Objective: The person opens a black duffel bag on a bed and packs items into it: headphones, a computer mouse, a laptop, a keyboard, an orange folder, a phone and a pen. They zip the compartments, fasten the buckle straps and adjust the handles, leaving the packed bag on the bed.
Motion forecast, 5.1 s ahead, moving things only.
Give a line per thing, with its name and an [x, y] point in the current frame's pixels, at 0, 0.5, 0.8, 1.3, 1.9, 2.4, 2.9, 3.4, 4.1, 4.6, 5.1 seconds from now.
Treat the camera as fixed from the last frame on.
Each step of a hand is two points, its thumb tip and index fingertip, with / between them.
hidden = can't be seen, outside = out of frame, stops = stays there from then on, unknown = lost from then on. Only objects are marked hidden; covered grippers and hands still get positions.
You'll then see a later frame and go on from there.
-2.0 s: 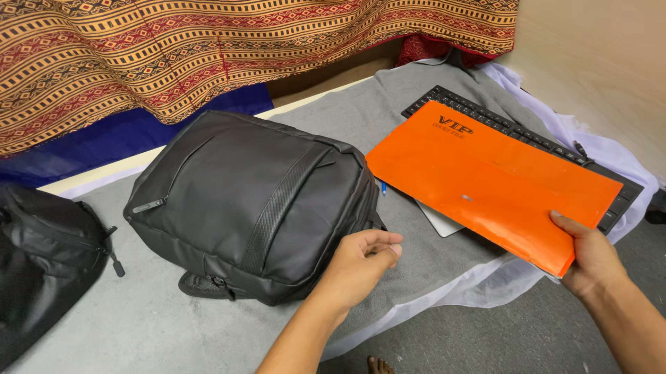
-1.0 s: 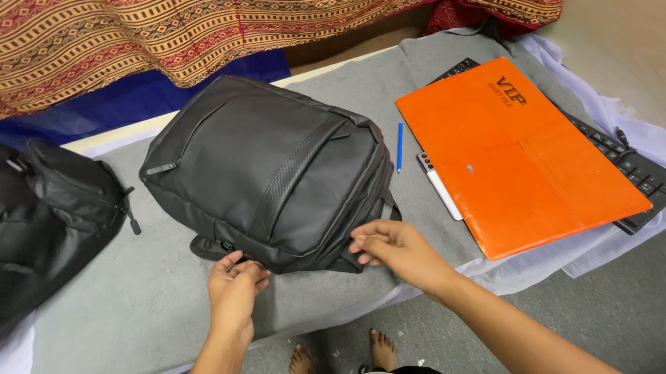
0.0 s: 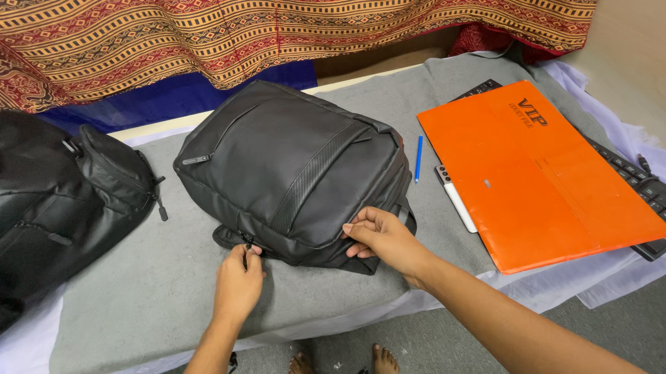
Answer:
orange folder: [533, 177] [533, 177] [533, 177] [533, 177] [533, 177] [533, 177] [533, 177] [533, 177] [525, 180] [538, 177] [458, 247]
black backpack: [293, 175] [295, 176] [296, 179] [292, 179] [290, 187] [288, 187] [295, 176] [286, 171] [294, 166] [294, 166] [272, 154]
left hand: [255, 252]/[259, 255] [273, 257]/[268, 255] [257, 227]/[235, 211] [391, 203]/[369, 167] [352, 195]/[336, 176] [326, 172]/[308, 162] [347, 170]/[327, 159] [324, 210]/[286, 169] [297, 154]/[277, 147] [290, 154]/[269, 147] [282, 144]/[261, 138]
right hand: [347, 226]/[347, 233] [376, 214]/[376, 205] [397, 186]/[395, 181] [423, 174]/[408, 162] [359, 156]/[345, 154] [346, 154]/[344, 150] [341, 229]/[330, 211] [356, 171]/[339, 154] [554, 238]/[552, 245] [571, 213]/[563, 204] [543, 267]/[515, 255]

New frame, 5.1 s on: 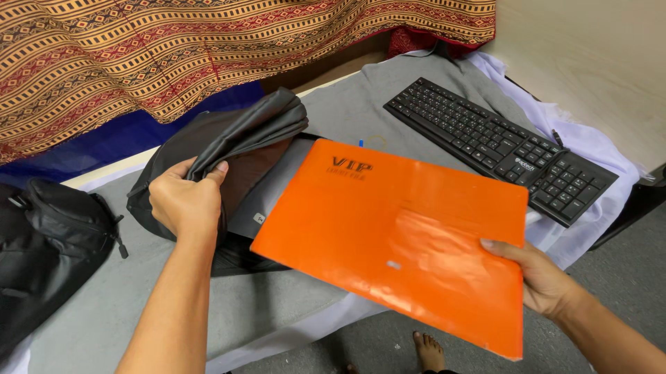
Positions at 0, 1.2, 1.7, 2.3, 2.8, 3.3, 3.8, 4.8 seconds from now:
orange folder: [404, 237] [325, 202] [287, 208] [300, 231] hidden hidden hidden [283, 262]
black backpack: [219, 177] [218, 177] [231, 180] [241, 184] [242, 190] [242, 192] [242, 192] [235, 195]
white smartphone: [391, 191] [391, 191] [391, 191] [391, 191] [391, 191] [399, 191] [396, 192] [336, 162]
left hand: [224, 166]/[205, 163] [238, 174]/[218, 166] [243, 185]/[231, 173] [287, 231]/[264, 203] [307, 258]/[269, 206] [307, 279]/[267, 229] [270, 242]/[233, 220] [229, 191]/[215, 183]
right hand: [488, 243]/[467, 236] [379, 190]/[374, 179] [298, 190]/[300, 189] [296, 201]/[294, 201] [325, 265]/[315, 249] [393, 207]/[406, 176] [383, 220]/[407, 188] [349, 177]/[339, 175]

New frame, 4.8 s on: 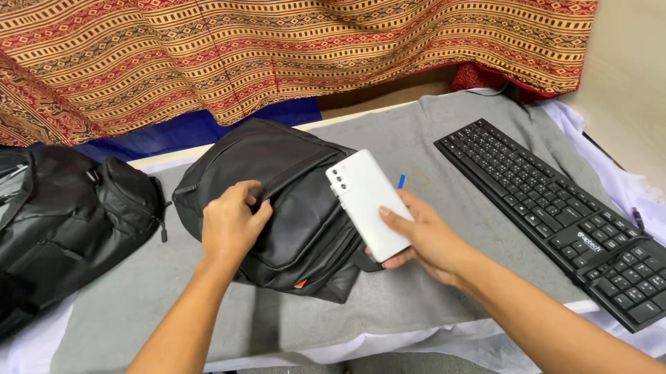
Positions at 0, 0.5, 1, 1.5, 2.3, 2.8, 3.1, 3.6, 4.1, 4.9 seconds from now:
black backpack: [273, 206] [279, 206] [280, 207] [290, 208] [282, 215] [279, 211] stops
white smartphone: [370, 205] [317, 212] [293, 210] hidden hidden hidden hidden hidden hidden hidden
blue pen: [402, 182] [402, 182] [402, 182] [402, 182] [402, 182] [402, 182] [402, 182] [402, 182] [402, 182] [387, 199]
yellow rubber band: [418, 181] [418, 181] [418, 181] [418, 181] [418, 181] [418, 181] [418, 181] [412, 184] [407, 186] [400, 202]
left hand: [268, 200]/[257, 190] [271, 197]/[265, 194] [270, 190]/[266, 190] [287, 211]/[283, 211] [347, 173]/[335, 155] [352, 169]/[348, 162] [355, 163]/[349, 162] [375, 228]/[375, 229] [398, 275]/[397, 276] [391, 233]/[371, 220]
right hand: [385, 213]/[377, 206] [326, 219]/[340, 201] [306, 209]/[312, 202] [304, 217]/[305, 220] [336, 197]/[344, 191] [293, 257]/[293, 256] [306, 251]/[313, 251] [429, 201]/[434, 189] [403, 190]/[416, 192] [378, 199]/[381, 208]

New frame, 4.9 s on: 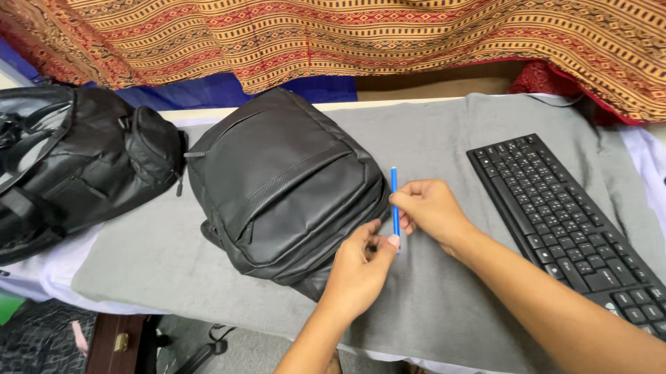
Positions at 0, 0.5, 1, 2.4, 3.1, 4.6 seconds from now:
black backpack: [286, 189] [286, 189] [286, 189] [291, 186] [292, 189] [312, 199]
blue pen: [394, 206] [385, 222] [301, 197] hidden hidden hidden
yellow rubber band: [415, 206] [395, 227] [362, 202] [371, 223] [413, 210] [413, 210]
left hand: [396, 239]/[381, 219] [398, 241]/[402, 251] [316, 205]/[325, 213] [306, 206]/[297, 183] [221, 256]/[222, 244] [232, 205]/[224, 193]
right hand: [395, 197]/[396, 207] [397, 213]/[393, 221] [379, 194]/[370, 198] [377, 215]/[375, 222] [366, 232]/[373, 247] [398, 167]/[388, 163]

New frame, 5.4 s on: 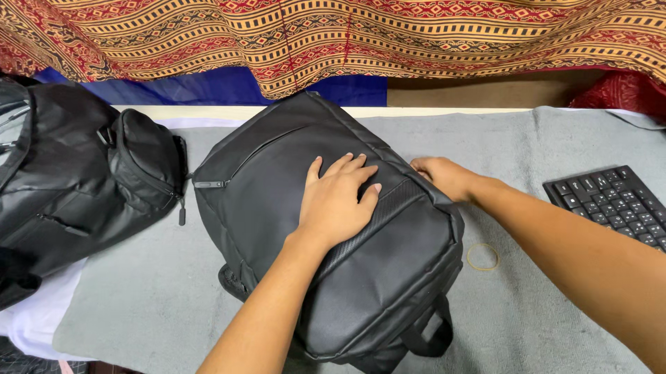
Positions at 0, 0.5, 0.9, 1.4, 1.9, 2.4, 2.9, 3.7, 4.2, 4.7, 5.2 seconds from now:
black backpack: [328, 231] [325, 225] [313, 215] [317, 214] [315, 216] [319, 214] [319, 210] [331, 210] [334, 207] [348, 190] [348, 190]
left hand: [374, 189]/[371, 171] [377, 183]/[374, 165] [374, 170]/[373, 159] [410, 285]/[420, 315] [408, 274]/[419, 296] [317, 328]/[313, 339] [262, 298]/[256, 310] [257, 269]/[257, 266] [271, 263]/[274, 249] [250, 308]/[261, 294] [160, 328]/[176, 308]
right hand: [414, 182]/[413, 182] [481, 242]/[472, 235] [433, 315]/[424, 298] [426, 294]/[414, 285] [404, 251]/[413, 280] [399, 243]/[412, 264] [410, 246]/[421, 264] [443, 253]/[467, 277] [460, 251]/[465, 285] [373, 239]/[377, 258] [259, 249]/[262, 240]

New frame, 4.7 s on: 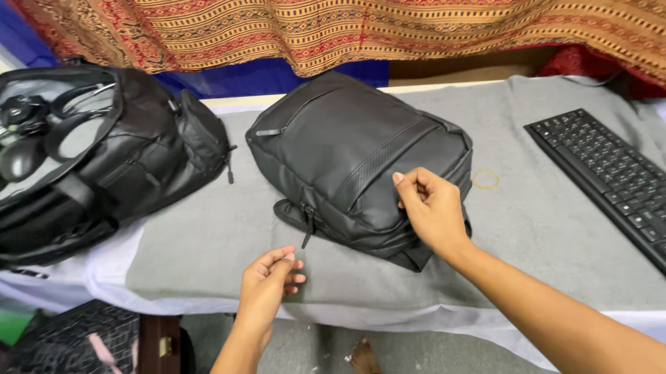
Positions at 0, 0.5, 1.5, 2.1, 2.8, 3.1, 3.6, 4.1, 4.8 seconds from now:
black duffel bag: [102, 161] [102, 161] [83, 177] [76, 169] [65, 177] [82, 179] [80, 180] [57, 170] [57, 168]
left hand: [289, 257]/[296, 250] [214, 273]/[223, 261] outside outside outside outside outside outside [10, 194]/outside
right hand: [397, 176]/[400, 195] [303, 193]/[303, 188] [157, 155]/[151, 140] [169, 144]/[162, 131] [168, 85]/[184, 64] [95, 156]/[88, 133] [102, 167]/[98, 151] [104, 160]/[100, 151] [118, 173]/[116, 167]

